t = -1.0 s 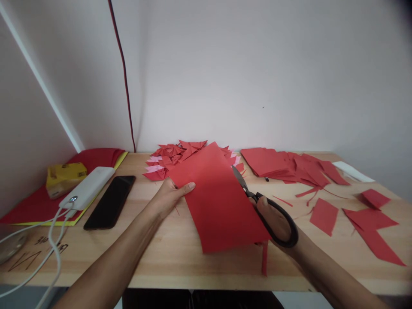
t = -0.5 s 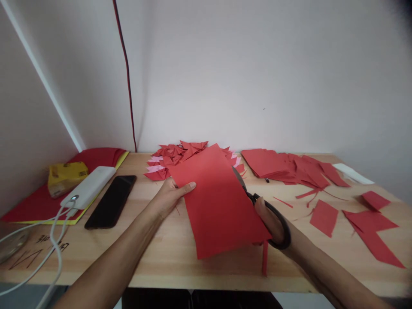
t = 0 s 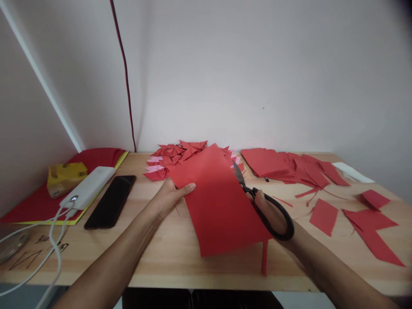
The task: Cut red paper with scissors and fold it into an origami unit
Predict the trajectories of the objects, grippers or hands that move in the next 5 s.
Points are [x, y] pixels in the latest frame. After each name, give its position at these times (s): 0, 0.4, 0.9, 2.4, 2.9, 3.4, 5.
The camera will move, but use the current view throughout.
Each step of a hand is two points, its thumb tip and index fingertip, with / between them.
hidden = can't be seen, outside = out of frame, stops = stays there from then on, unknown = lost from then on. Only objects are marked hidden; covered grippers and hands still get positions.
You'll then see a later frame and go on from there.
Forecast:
red paper sheet: [220, 201] [220, 202] [220, 205] [223, 209] stops
left hand: [196, 185]/[197, 175] [195, 185]/[197, 173] [197, 186]/[198, 176] [200, 191]/[201, 178] stops

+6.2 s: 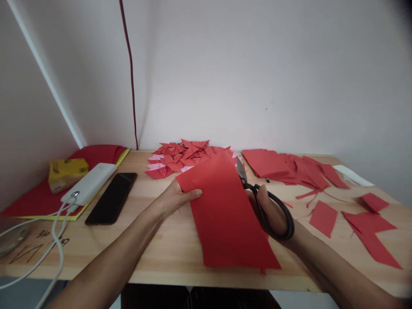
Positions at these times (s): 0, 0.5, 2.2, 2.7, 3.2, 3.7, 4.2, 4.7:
black-handled scissors: [261, 197] [258, 191] [272, 182] [276, 185] [278, 187] [280, 187] [280, 186] [275, 187]
red paper sheet: [226, 211] [224, 200] [247, 193] [247, 198] [253, 201] stops
left hand: [203, 191]/[204, 174] [200, 186]/[203, 178] [238, 145]/[235, 148] [238, 146]/[236, 154] [240, 148]/[238, 157] [239, 149]/[233, 160] stops
right hand: [258, 183]/[221, 200] [251, 184]/[234, 198] [264, 183]/[266, 200] [275, 181]/[270, 201] [272, 186]/[264, 202] [271, 189]/[263, 205] [273, 186]/[261, 203] [267, 189]/[266, 203]

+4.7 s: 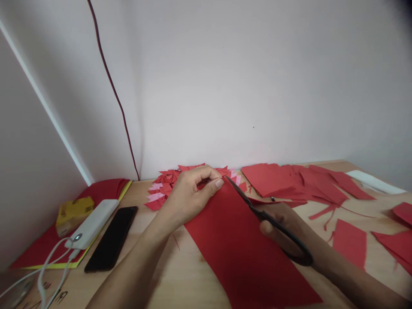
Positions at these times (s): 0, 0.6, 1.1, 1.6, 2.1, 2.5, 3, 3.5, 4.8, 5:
black-handled scissors: [266, 220] [264, 220] [303, 198] [271, 211] [255, 217] [257, 219] [260, 236] stops
red paper sheet: [241, 245] [238, 245] [227, 227] [178, 248] [186, 233] [194, 231] [215, 250] [233, 215] [233, 195] [239, 205]
red paper sheet: [281, 203] [280, 204] [254, 203] [220, 255] [220, 231] [218, 217] [204, 226] [189, 235] stops
left hand: [222, 180]/[217, 191] [223, 183]/[217, 193] [211, 173]/[205, 184] [179, 178]/[170, 189] [192, 180]/[186, 189] [196, 182]/[192, 192] [216, 188]/[212, 195] [207, 180]/[208, 179] [207, 188]/[211, 187] [207, 187]/[213, 184]
right hand: [256, 224]/[264, 237] [253, 223]/[274, 235] [308, 187]/[275, 205] unknown

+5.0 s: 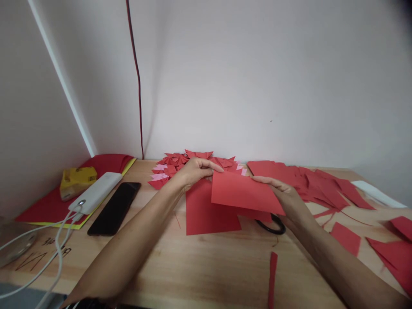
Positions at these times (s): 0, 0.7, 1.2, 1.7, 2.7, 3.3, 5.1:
red paper sheet: [246, 194] [247, 195] [245, 195] [245, 208] [252, 192] [251, 191] [249, 193]
left hand: [215, 173]/[223, 170] [214, 174]/[220, 173] [221, 176]/[220, 172] [224, 184]/[228, 178] [227, 174]/[229, 176] [227, 179]/[227, 186] [228, 177]/[227, 184]
right hand: [259, 183]/[256, 178] [262, 182]/[259, 181] [267, 182]/[260, 182] [270, 175]/[255, 184] [264, 177]/[260, 188] [263, 178]/[257, 185] unknown

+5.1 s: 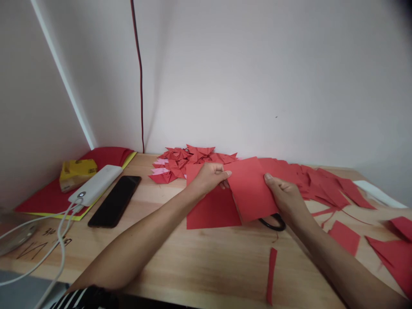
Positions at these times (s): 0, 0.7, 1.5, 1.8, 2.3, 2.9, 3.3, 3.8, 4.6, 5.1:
red paper sheet: [251, 189] [250, 189] [247, 192] [237, 199] [228, 208] [217, 223] [222, 221] [220, 220] [221, 217] [214, 215]
left hand: [230, 173]/[228, 180] [230, 172]/[227, 178] [226, 175]/[221, 181] [219, 181]/[211, 188] [212, 187]/[205, 192] [209, 196]/[214, 184] [211, 197]/[217, 188] [209, 195]/[216, 187] [209, 196]/[215, 192] [210, 194]/[217, 194]

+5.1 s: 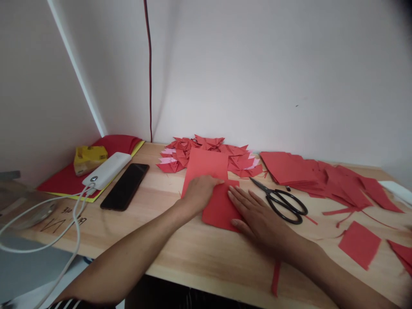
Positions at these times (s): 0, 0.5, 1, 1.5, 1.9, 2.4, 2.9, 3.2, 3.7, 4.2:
right hand: [232, 219]/[227, 194] [233, 255]/[234, 220] [238, 254]/[238, 234] [240, 219]/[241, 218] [242, 220]/[237, 208] [244, 222]/[239, 206] [243, 220]/[237, 202] [242, 218]/[237, 192] [242, 219]/[234, 187] [242, 216]/[239, 202]

